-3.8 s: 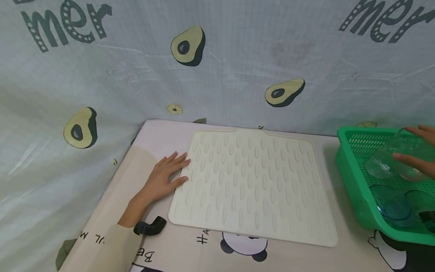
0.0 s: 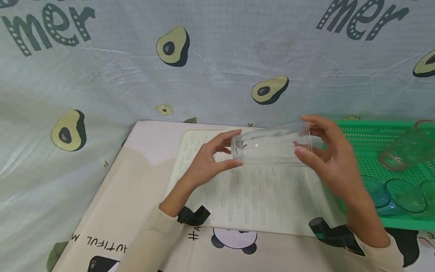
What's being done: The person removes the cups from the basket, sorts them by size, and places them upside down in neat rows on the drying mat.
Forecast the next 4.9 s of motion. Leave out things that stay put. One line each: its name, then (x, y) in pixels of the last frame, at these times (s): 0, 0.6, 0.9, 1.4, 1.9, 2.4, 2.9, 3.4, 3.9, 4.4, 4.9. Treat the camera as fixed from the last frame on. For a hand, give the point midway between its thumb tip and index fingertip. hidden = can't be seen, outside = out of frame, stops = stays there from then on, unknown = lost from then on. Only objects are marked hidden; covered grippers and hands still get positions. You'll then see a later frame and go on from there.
tall clear glass: (271, 145) (259, 146) (246, 150) (242, 150) (242, 154) (244, 146) (242, 137) (229, 127) (219, 119) (209, 118) (205, 122)
left hand: (239, 148) (223, 134) (218, 127) (224, 129) (235, 136) (209, 141) (186, 156) (177, 175) (174, 179) stops
right hand: (298, 135) (275, 149) (256, 158) (247, 160) (244, 158) (244, 149) (242, 139) (229, 129) (219, 122) (209, 119) (205, 123)

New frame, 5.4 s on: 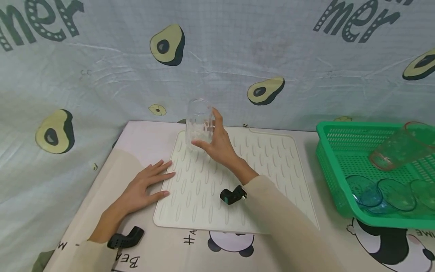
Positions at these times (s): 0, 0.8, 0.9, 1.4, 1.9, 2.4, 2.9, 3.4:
tall clear glass: (199, 125) (192, 132) (192, 132) (191, 130) stops
right hand: (199, 126) (191, 130) (191, 130) (191, 130) (189, 129) (188, 130) (193, 128) (206, 126)

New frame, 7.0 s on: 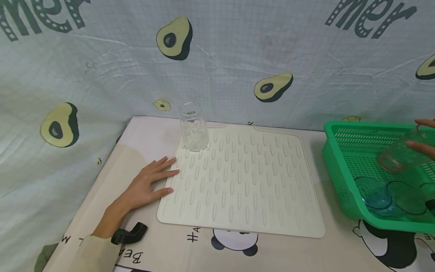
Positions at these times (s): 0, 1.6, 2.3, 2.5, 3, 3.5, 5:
tall pink glass: (409, 150) hidden (372, 127) (355, 128) (312, 139) (277, 143) (247, 157)
left hand: (173, 181) (174, 180) (187, 177) (196, 173) (217, 164) (225, 156) (216, 151)

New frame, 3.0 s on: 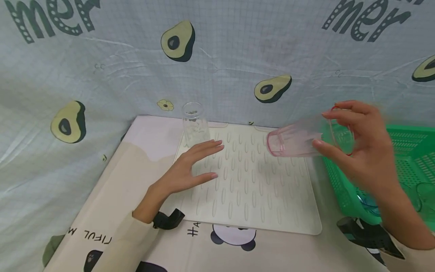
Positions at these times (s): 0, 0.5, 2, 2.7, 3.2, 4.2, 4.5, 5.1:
tall pink glass: (307, 138) (273, 140) (245, 154) (243, 158) (244, 156) (255, 130) (256, 121) (249, 118)
left hand: (217, 161) (225, 153) (216, 148) (232, 142) (230, 139) (194, 162) (178, 173) (170, 184)
right hand: (316, 130) (281, 133) (253, 161) (244, 165) (245, 164) (257, 139) (257, 130) (250, 124)

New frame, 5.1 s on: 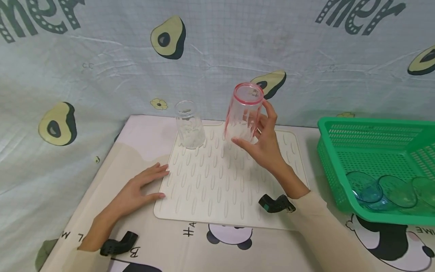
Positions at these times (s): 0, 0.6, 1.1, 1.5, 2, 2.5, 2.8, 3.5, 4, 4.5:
tall pink glass: (243, 116) (232, 120) (229, 124) (230, 126) (233, 126) (243, 121) (246, 123) (245, 126) (245, 126) (253, 125)
right hand: (244, 122) (233, 124) (230, 128) (230, 130) (233, 129) (242, 125) (246, 126) (245, 130) (246, 130) (251, 128)

